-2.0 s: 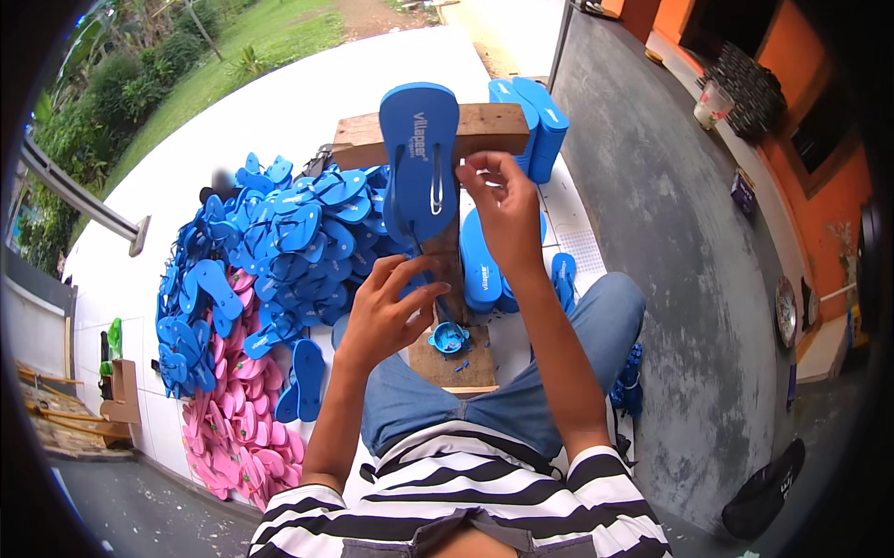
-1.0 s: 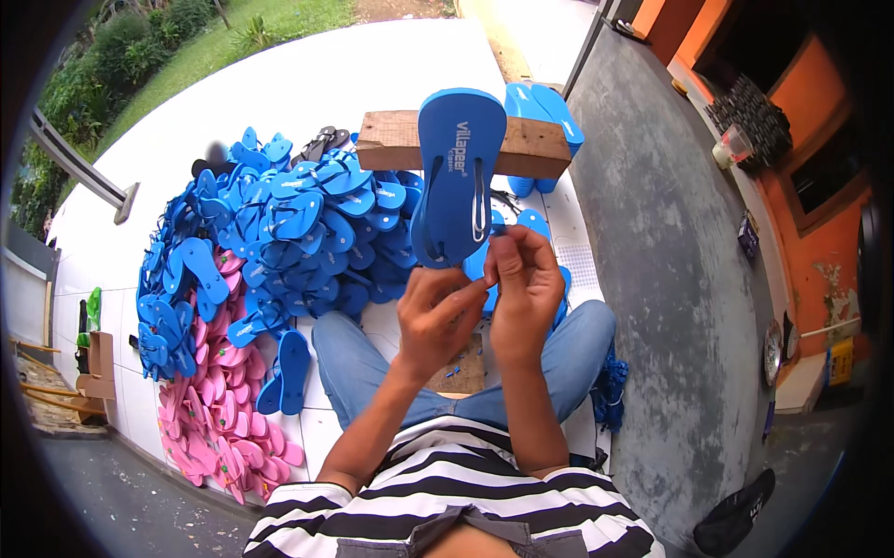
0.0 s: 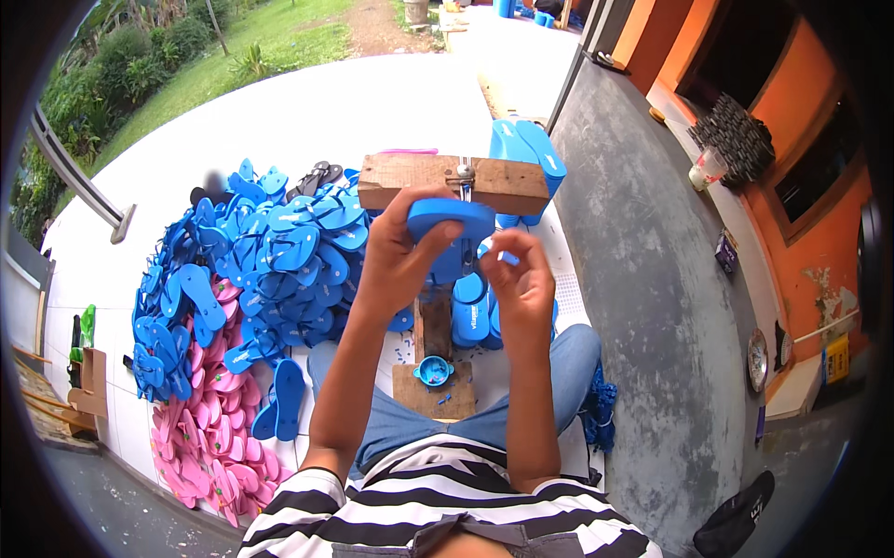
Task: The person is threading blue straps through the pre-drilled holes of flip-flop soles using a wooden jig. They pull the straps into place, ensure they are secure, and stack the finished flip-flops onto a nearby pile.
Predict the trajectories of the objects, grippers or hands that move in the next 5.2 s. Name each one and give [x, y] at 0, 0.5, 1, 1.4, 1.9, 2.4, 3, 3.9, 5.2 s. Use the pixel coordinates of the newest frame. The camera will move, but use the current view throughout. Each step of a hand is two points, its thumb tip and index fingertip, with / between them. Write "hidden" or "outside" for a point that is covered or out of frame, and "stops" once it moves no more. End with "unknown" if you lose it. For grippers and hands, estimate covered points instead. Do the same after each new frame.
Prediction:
blue flip-flop with strap: [450, 234] [435, 276] [473, 392] [461, 367] [433, 321] [419, 321] [438, 363] [401, 333] [340, 281]
blue flip-flop with strap: [542, 316] [542, 316] [542, 316] [542, 316] [542, 316] [542, 316] [542, 307] [513, 332] [332, 294]
left hand: [458, 224]/[449, 197] [435, 245]/[431, 224] [477, 405]/[465, 381] [458, 402]/[454, 388] [438, 348]/[411, 322] [379, 306]/[372, 287] [427, 401]/[427, 371] [386, 338]/[407, 328] [354, 309]/[331, 289]
right hand: [488, 256]/[492, 237] [478, 268]/[457, 262] [474, 382]/[476, 357] [466, 376]/[476, 350] [431, 351]/[446, 304] [479, 343]/[473, 338] [531, 332]/[561, 320] [487, 395]/[550, 362] [404, 369]/[433, 316]

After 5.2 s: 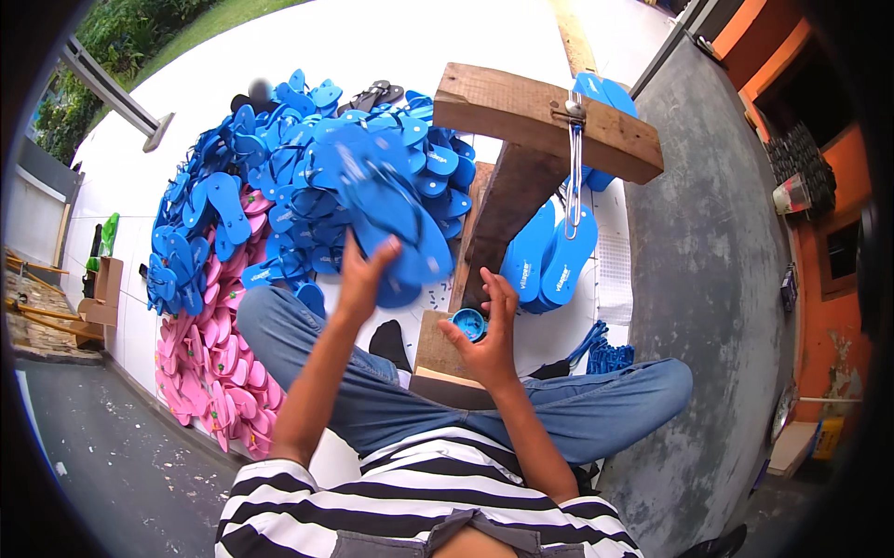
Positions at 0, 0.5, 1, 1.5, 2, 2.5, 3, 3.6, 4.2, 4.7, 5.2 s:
blue flip-flop with strap: [391, 212] [343, 123] [352, 139] [352, 139] [352, 139] [352, 139] hidden hidden hidden hidden hidden
blue flip-flop with strap: [374, 223] [337, 127] hidden hidden hidden hidden hidden hidden hidden hidden hidden
blue flip-flop sole: [568, 255] [568, 255] [568, 255] [552, 247] [473, 240] [476, 228] [465, 212] [467, 211] [444, 197] [449, 198] [456, 198]
left hand: [398, 245]/[375, 216] [341, 136]/[311, 148] [464, 248]/[464, 236] [499, 273]/[493, 245] [467, 242]/[456, 214] [470, 226]/[456, 199] [458, 206]/[443, 187] [467, 201]/[450, 181] [436, 194]/[417, 176] [441, 198]/[423, 179] [449, 195]/[432, 176]
right hand: [441, 324]/[487, 271] [569, 283]/[568, 282] [565, 261]/[586, 263] [507, 280]/[555, 272] [466, 344]/[475, 321] [470, 350]/[473, 315] [562, 337]/[533, 297] [464, 341]/[470, 328] [539, 315]/[509, 283] [589, 249]/[594, 179] [570, 222]/[559, 181]

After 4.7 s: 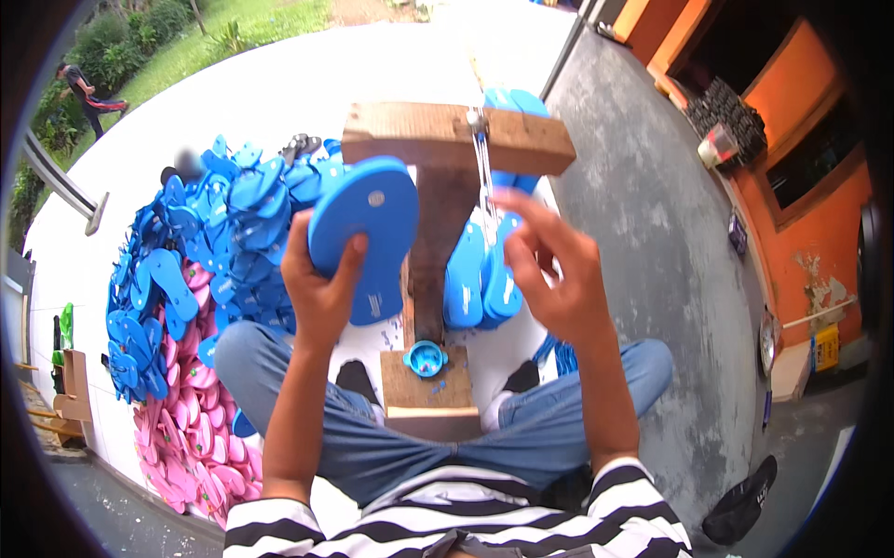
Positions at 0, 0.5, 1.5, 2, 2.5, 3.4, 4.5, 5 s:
blue flip-flop sole: [369, 234] [376, 235] [382, 233] [378, 233] [382, 233] [379, 231] [451, 295] [475, 269]
left hand: [363, 236]/[343, 222] [371, 233]/[353, 217] [378, 229]/[359, 213] [375, 225]/[358, 212] [379, 227]/[362, 213] [374, 224]/[355, 209] [435, 314]/[430, 276] [486, 308]/[453, 255]
right hand: [517, 252]/[504, 183] [491, 230]/[471, 194] [509, 162]/[501, 146] [496, 164]/[507, 163] [517, 198]/[508, 184] [493, 264]/[490, 204] [470, 314]/[483, 273] [497, 287]/[526, 249]

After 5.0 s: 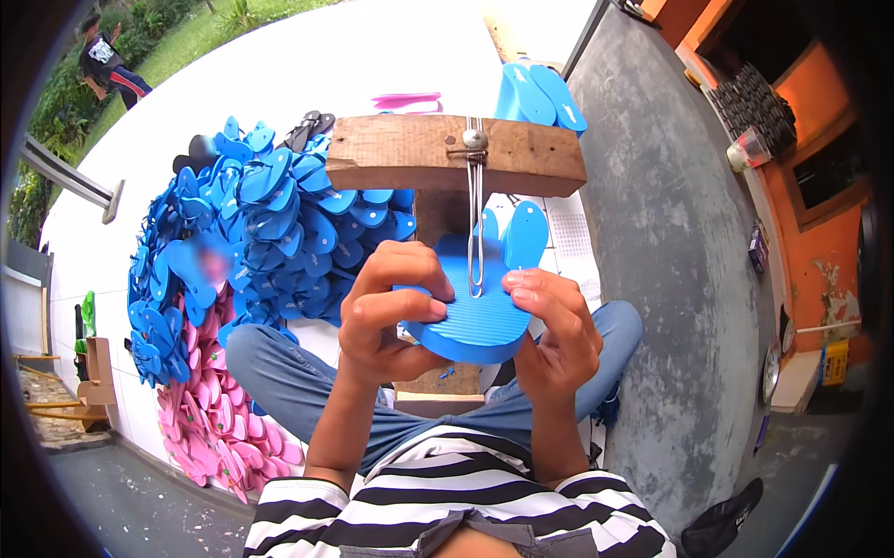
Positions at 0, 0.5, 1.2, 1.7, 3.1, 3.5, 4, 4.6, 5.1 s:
blue flip-flop sole: [465, 304] [464, 196] [443, 148] stops
blue flip-flop sole: [525, 237] [525, 237] [521, 246] [498, 333] [481, 196] [472, 199] stops
blue rubber straps: hidden hidden [556, 333] [556, 333] [556, 333] [556, 333] [545, 322] [568, 293] [483, 348]
left hand: [476, 341]/[437, 303] [440, 173]/[403, 131] [434, 307]/[433, 293] [484, 351]/[488, 319] [453, 189]/[406, 192] [444, 285]/[436, 283] [468, 342]/[467, 335] [519, 339]/[519, 303] [488, 323]/[488, 307]
right hand: [490, 316]/[518, 289] [507, 201]/[535, 199] [507, 269]/[542, 263] [483, 369]/[543, 329] [485, 218]/[574, 169] [501, 263]/[528, 255] [535, 337]/[539, 338] [579, 291]/[556, 275] [487, 332]/[505, 302]

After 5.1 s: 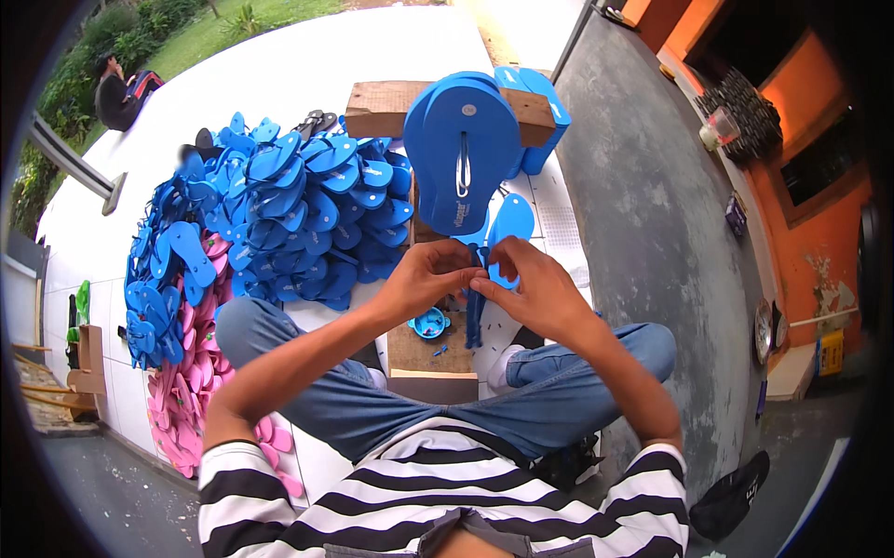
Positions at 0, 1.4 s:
blue rubber straps: [476, 293] [548, 258]
left hand: [480, 275]/[480, 263] [432, 272]/[407, 294]
right hand: [480, 281]/[496, 257] [538, 188]/[546, 214]

